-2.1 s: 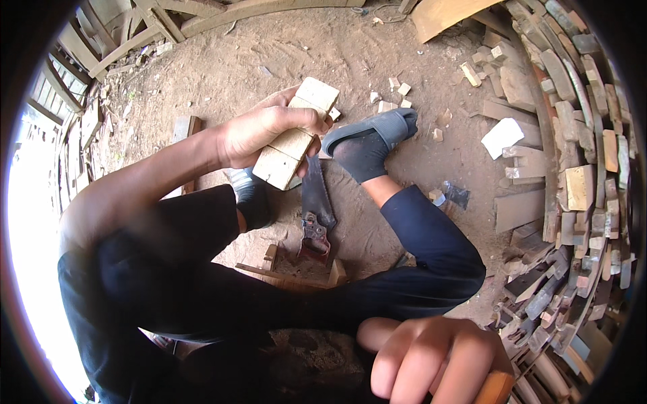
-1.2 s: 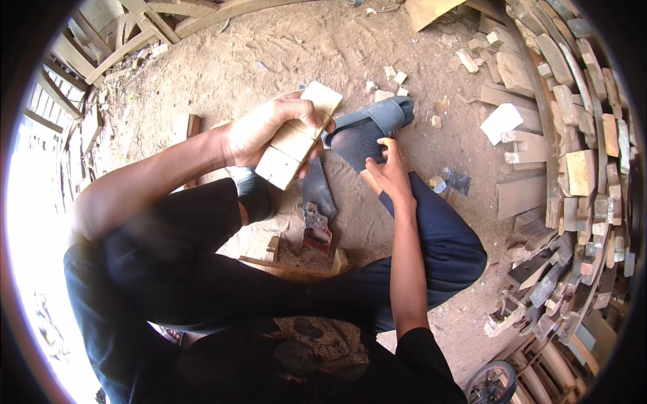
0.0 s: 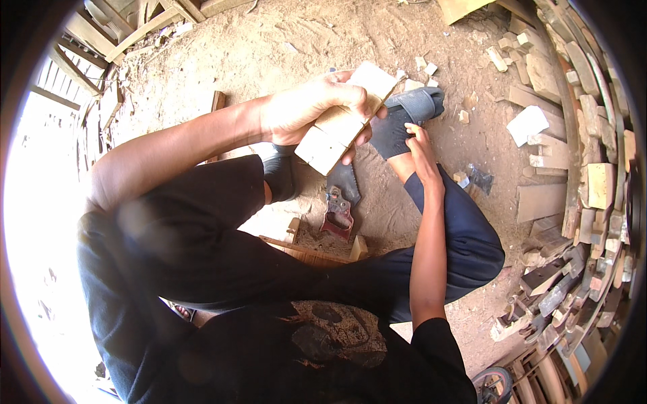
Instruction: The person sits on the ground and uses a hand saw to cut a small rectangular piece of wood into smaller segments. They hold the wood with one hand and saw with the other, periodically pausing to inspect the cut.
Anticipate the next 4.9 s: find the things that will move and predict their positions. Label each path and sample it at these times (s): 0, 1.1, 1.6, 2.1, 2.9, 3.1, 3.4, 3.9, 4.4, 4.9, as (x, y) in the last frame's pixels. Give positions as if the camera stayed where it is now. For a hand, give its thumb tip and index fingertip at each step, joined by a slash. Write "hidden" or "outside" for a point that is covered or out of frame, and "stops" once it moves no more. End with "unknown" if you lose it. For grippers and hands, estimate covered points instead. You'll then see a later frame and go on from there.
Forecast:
left hand: (371, 107)/(382, 112) (370, 115)/(377, 120) (371, 115)/(380, 119) (374, 114)/(377, 125) (374, 123)/(381, 114) (371, 129)/(378, 114) (372, 127)/(380, 112) (368, 125)/(382, 109) (371, 121)/(381, 108) (369, 131)/(380, 109)
right hand: (405, 132)/(407, 124) (401, 130)/(409, 125) (407, 135)/(406, 130) (429, 123)/(404, 128) (409, 135)/(403, 130) stops

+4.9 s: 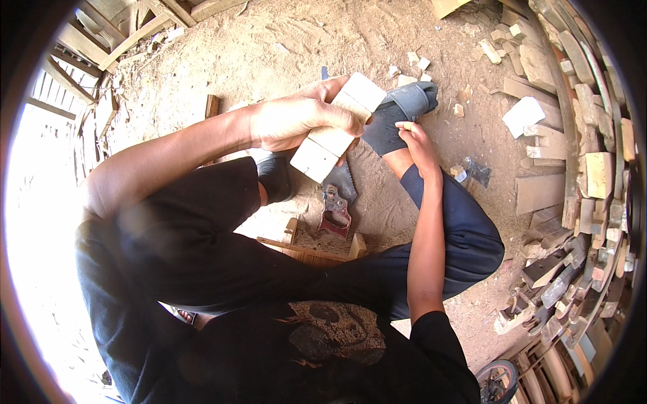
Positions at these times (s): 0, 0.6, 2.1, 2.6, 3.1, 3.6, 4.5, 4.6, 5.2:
left hand: (359, 128)/(371, 105) (357, 126)/(372, 106) (361, 126)/(366, 90) (352, 135)/(368, 98) (356, 141)/(369, 113) (366, 137)/(368, 110) (355, 140)/(368, 112) (354, 138)/(368, 111) (349, 133)/(367, 106)
right hand: (402, 131)/(397, 125) (401, 132)/(397, 126) (400, 133)/(397, 125) (401, 132)/(397, 125) (401, 132)/(397, 125) (401, 132)/(397, 125) (401, 135)/(397, 128) (401, 135)/(397, 127) (390, 136)/(413, 111)

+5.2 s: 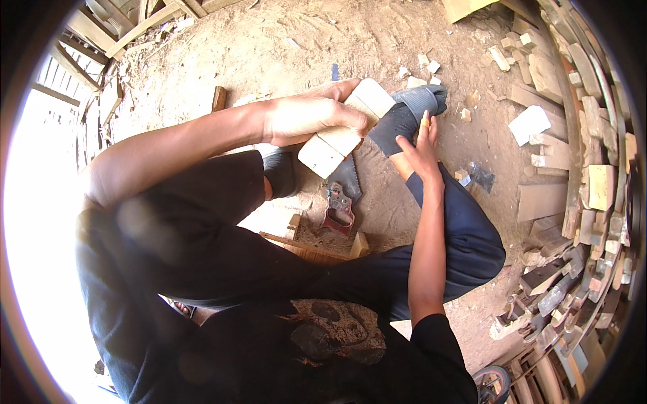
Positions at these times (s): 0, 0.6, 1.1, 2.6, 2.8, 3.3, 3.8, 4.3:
cigarette with orange filter: (426, 121) (411, 129) (411, 129) (412, 122) (412, 122) (412, 122) (412, 122) hidden
left hand: (364, 131)/(381, 107) (366, 135)/(372, 117) (366, 135)/(371, 119) (357, 126)/(377, 109) (363, 131)/(371, 115) (367, 119)/(379, 110) (368, 137)/(375, 121) (361, 121)/(366, 130)
right hand: (399, 138)/(424, 114) (385, 155)/(417, 116) (384, 159)/(419, 117) (387, 142)/(416, 110) unknown

